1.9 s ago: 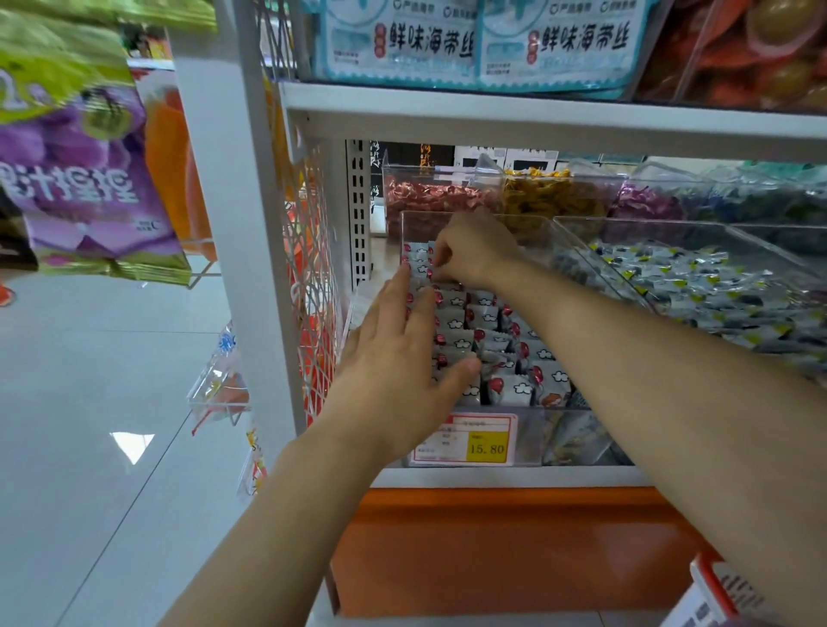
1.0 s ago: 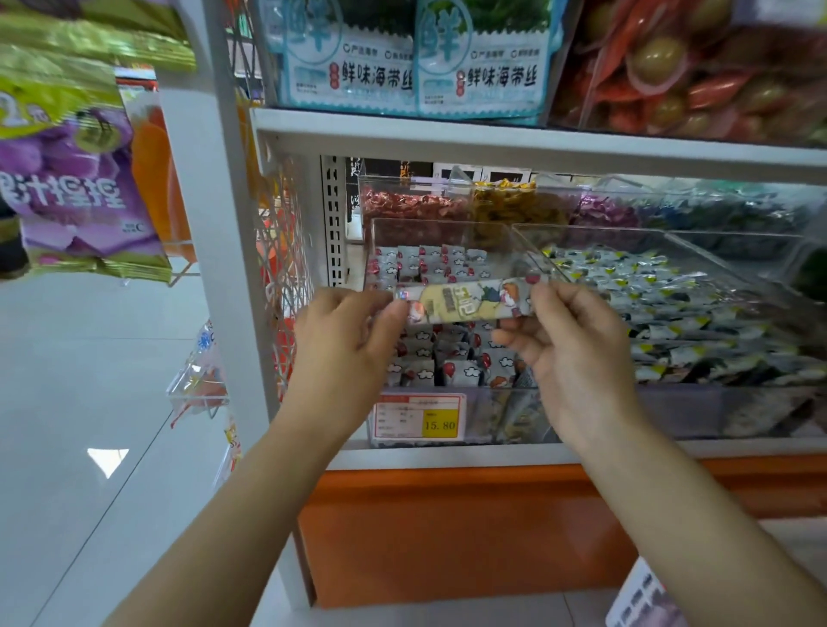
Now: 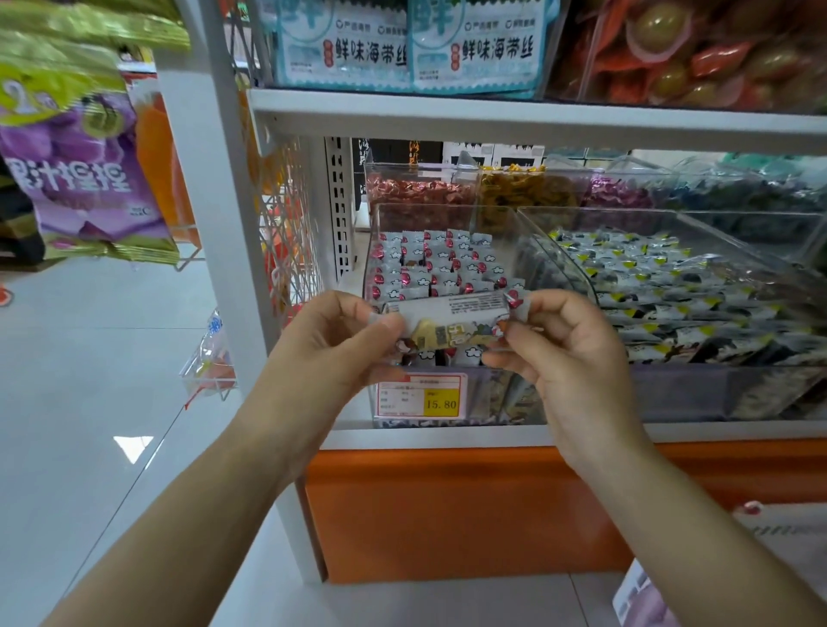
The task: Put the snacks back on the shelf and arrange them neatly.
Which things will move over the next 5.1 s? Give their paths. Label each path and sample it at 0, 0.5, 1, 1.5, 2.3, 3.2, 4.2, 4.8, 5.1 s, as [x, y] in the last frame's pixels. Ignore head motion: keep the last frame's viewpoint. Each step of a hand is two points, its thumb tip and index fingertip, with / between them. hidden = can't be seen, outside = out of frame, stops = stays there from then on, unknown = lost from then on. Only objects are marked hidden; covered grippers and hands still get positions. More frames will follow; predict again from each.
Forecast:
white and yellow cartoon snack packet: [452, 323] [447, 344] [450, 358] [452, 350] [454, 291] [417, 229] hidden hidden hidden
white and yellow cartoon snack packet: hidden hidden hidden hidden hidden hidden [428, 218] [436, 296] [433, 288]
left hand: [400, 323]/[386, 330] [412, 357]/[430, 310] [410, 329]/[423, 345] [410, 333]/[425, 318] [436, 298]/[409, 227] [429, 305]/[394, 244] [425, 298]/[394, 242] [359, 273]/[385, 316] [358, 277]/[369, 325]
right hand: [506, 320]/[508, 311] [493, 319]/[488, 321] [491, 318]/[487, 326] [491, 321]/[484, 337] [484, 287]/[487, 251] [405, 224]/[408, 204] [454, 179]/[453, 182] [510, 295]/[490, 297] [502, 307]/[491, 297]

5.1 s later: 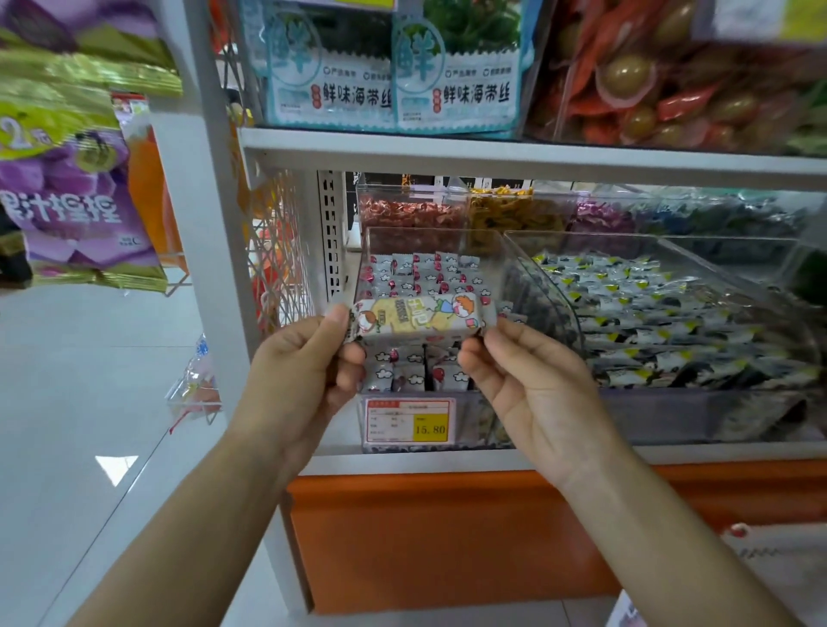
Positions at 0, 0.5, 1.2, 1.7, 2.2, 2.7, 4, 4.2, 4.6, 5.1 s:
white and yellow cartoon snack packet: [417, 317] [444, 332] [434, 357] [436, 367] [434, 358] [448, 305] hidden hidden hidden hidden
white and yellow cartoon snack packet: hidden hidden hidden hidden hidden hidden hidden [408, 249] [442, 264] [430, 329]
left hand: [345, 306]/[354, 354] [382, 349]/[403, 352] [399, 353]/[405, 326] [385, 332]/[399, 354] [388, 316]/[401, 340] [410, 301]/[387, 279] [415, 318]/[388, 279] [413, 318]/[388, 279] [398, 311]/[376, 265] [355, 312]/[379, 352]
right hand: [484, 336]/[474, 325] [520, 304]/[499, 319] [472, 341]/[464, 329] [466, 342]/[465, 353] [477, 334]/[461, 348] [477, 296]/[485, 298] [396, 249]/[401, 246] [405, 223]/[408, 225] [485, 238]/[482, 242] [503, 317]/[492, 328]

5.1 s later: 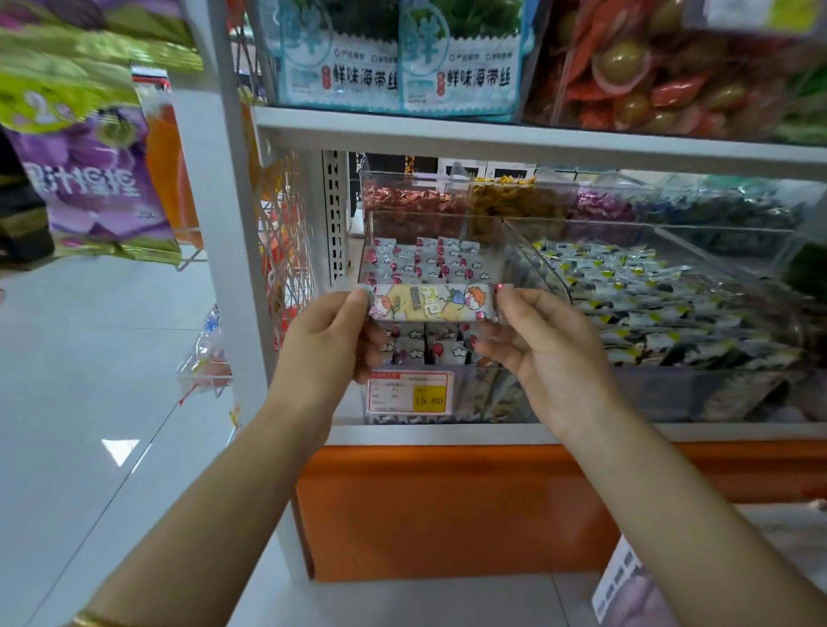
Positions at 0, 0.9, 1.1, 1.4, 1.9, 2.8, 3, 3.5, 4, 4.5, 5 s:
white and yellow cartoon snack packet: [430, 303] [446, 322] [442, 326] [455, 340] [432, 356] [426, 316] [443, 300] [471, 223] [456, 218] [410, 220] hidden
left hand: [360, 286]/[382, 324] [408, 306]/[400, 296] [393, 308]/[405, 286] [416, 332]/[424, 319] [408, 318]/[396, 351] [379, 287]/[386, 300] [396, 270]/[403, 309] [443, 252]/[416, 243] [457, 256]/[420, 246] [450, 270]/[414, 243] [420, 285]/[392, 261]
right hand: [500, 293]/[489, 303] [484, 308]/[477, 292] [480, 310]/[468, 301] [486, 309]/[479, 320] [473, 316]/[462, 326] [474, 326]/[457, 293] [473, 297]/[471, 272] [496, 206]/[506, 208] [473, 201]/[476, 207] [413, 207]/[414, 188] [418, 222]/[410, 213]

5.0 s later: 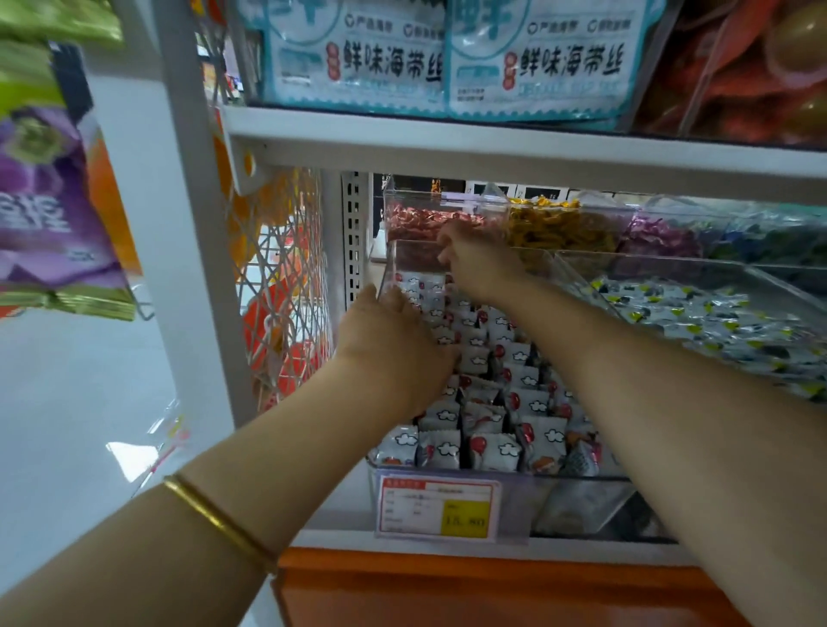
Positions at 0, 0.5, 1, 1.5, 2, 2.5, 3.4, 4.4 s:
white and yellow cartoon snack packet: hidden hidden [526, 433] [533, 388] [518, 393] [525, 393] [554, 473] [516, 468]
left hand: [454, 343]/[419, 305] [468, 429]/[463, 359] [469, 418]/[458, 353] [418, 368]/[445, 415] [405, 372]/[425, 433] [425, 388]/[461, 366] [549, 480]/[506, 444] [432, 403]/[451, 434]
right hand: [451, 255]/[442, 244] [516, 420]/[497, 405] [545, 371]/[541, 378] [628, 394]/[616, 381] [619, 420]/[608, 373] [602, 409]/[614, 418] [604, 405]/[600, 431] [581, 444]/[577, 471]

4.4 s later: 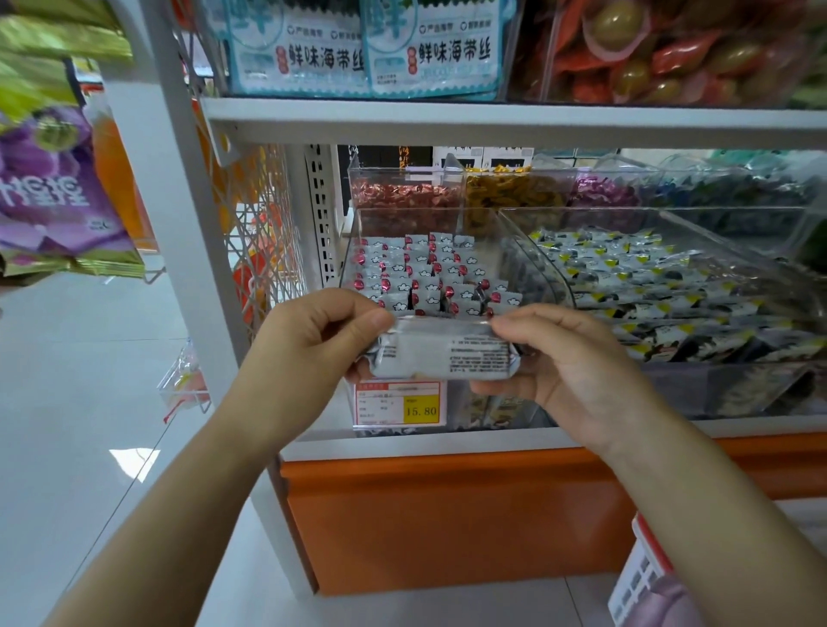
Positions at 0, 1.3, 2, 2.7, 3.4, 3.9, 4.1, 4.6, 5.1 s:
white and yellow cartoon snack packet: [442, 349] [463, 312] [431, 363] hidden hidden hidden hidden hidden hidden
white and yellow cartoon snack packet: hidden hidden hidden [462, 300] [425, 293] [429, 307] [430, 298] [425, 315] [435, 335]
left hand: [381, 312]/[396, 332] [406, 353]/[414, 327] [399, 341]/[409, 317] [410, 346]/[420, 321] [359, 289]/[375, 277] [362, 300]/[375, 263] [361, 298]/[385, 274] [377, 301]/[390, 272] [395, 317]/[395, 319]
right hand: [487, 329]/[483, 346] [480, 286]/[481, 243] [440, 314]/[417, 318] [485, 246]/[484, 253] [490, 281]/[482, 266] [499, 277]/[484, 285] [497, 280]/[483, 274] [466, 298]/[461, 295] [466, 293]/[463, 308]

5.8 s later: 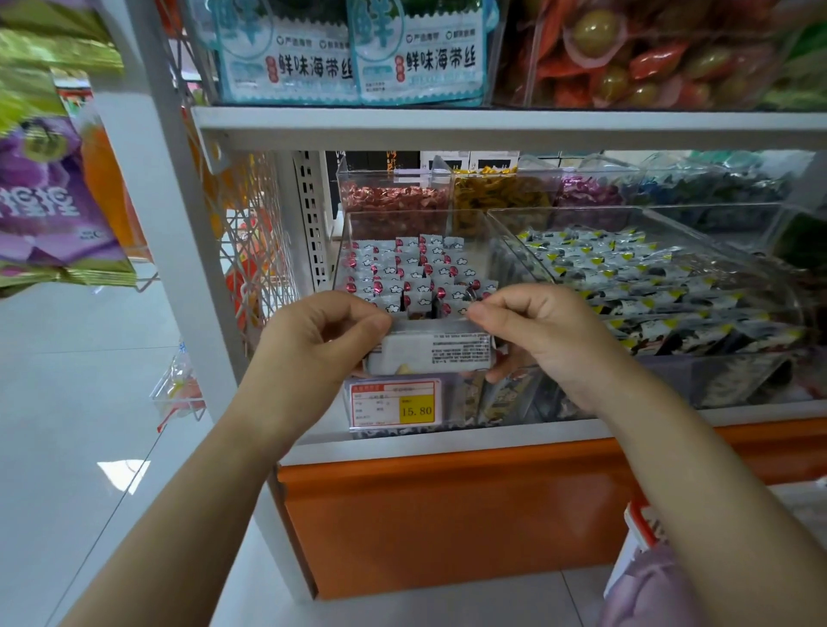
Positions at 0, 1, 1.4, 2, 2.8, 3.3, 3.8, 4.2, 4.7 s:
white and yellow cartoon snack packet: [426, 348] [465, 285] [441, 285] hidden hidden hidden hidden hidden hidden
white and yellow cartoon snack packet: hidden hidden hidden hidden [449, 265] [420, 287] [429, 300] [426, 306] [441, 324]
left hand: [379, 313]/[393, 328] [415, 335]/[412, 324] [417, 320]/[417, 312] [396, 311]/[392, 305] [374, 284]/[369, 255] [340, 283]/[363, 315] [360, 289]/[382, 301] [372, 291]/[383, 269] [402, 308]/[410, 296]
right hand: [466, 312]/[459, 329] [465, 267]/[485, 244] [418, 276]/[439, 243] [422, 310]/[414, 315] [497, 225]/[496, 234] [486, 286]/[472, 280] [492, 272]/[479, 277] [459, 299]/[452, 276] [466, 291]/[470, 312]

